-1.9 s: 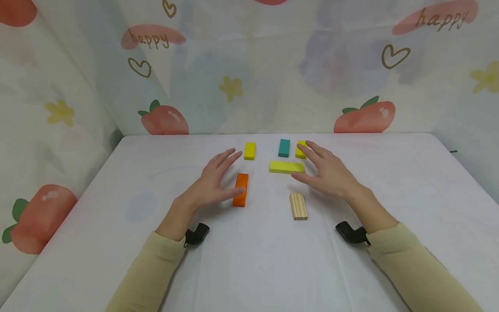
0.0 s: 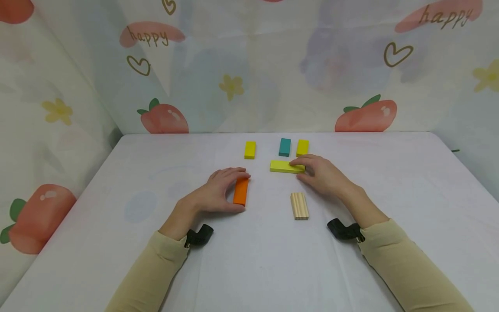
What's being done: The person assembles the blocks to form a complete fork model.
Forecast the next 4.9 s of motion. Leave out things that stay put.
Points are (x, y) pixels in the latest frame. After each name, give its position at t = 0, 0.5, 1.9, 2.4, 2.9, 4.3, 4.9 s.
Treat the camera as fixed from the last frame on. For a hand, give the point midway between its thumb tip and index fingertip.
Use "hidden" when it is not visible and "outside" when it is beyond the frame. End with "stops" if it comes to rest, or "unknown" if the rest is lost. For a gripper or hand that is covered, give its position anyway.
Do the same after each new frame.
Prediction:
long orange block: (241, 190) (241, 190) (241, 189) (243, 187) (251, 187) (263, 189) (268, 190)
long yellow block: (287, 166) (287, 167) (287, 165) (283, 164) (281, 163) (273, 163) (272, 164)
left hand: (256, 192) (255, 191) (254, 190) (256, 188) (264, 187) (277, 190) (280, 190)
right hand: (303, 171) (304, 170) (304, 168) (301, 166) (298, 166) (290, 165) (288, 166)

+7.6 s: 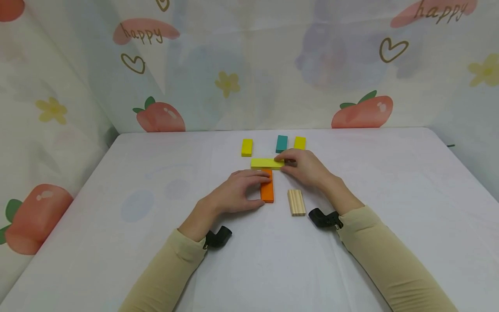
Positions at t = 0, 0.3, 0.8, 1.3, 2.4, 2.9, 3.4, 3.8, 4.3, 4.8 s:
left hand: (276, 192) (276, 191) (276, 190) (276, 190) (278, 190) (278, 190) (278, 190) (277, 188) (270, 173) (269, 170)

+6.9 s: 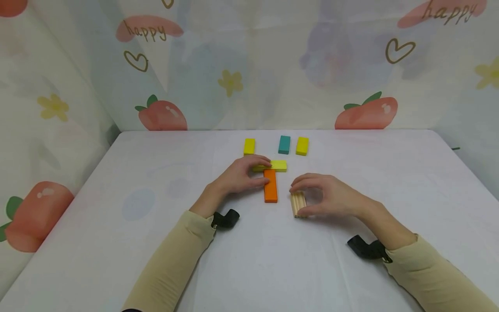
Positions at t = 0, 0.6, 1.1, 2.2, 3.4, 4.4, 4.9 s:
striped natural wood block: (299, 204) (299, 204) (299, 204) (293, 200) (276, 207) (274, 218) (274, 218)
right hand: (301, 203) (303, 206) (304, 207) (299, 202) (283, 211) (280, 221) (281, 223)

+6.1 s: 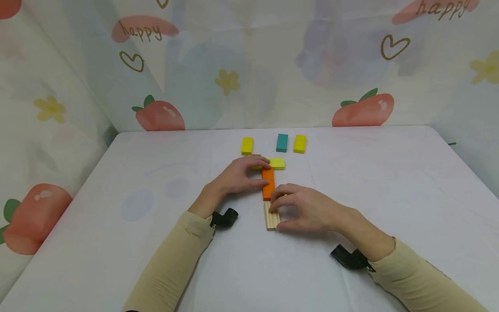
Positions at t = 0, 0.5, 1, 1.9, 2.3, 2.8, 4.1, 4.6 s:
right hand: (282, 221) (281, 219) (281, 217) (279, 217) (279, 218) (279, 218) (279, 214) (283, 197)

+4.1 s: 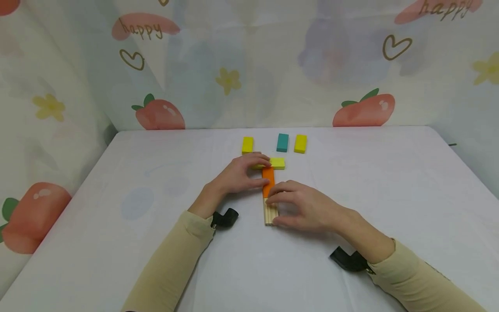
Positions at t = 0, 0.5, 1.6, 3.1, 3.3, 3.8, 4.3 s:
left hand: (279, 174) (281, 177) (279, 185) stops
right hand: (280, 214) (284, 197) (296, 154) (302, 145) stops

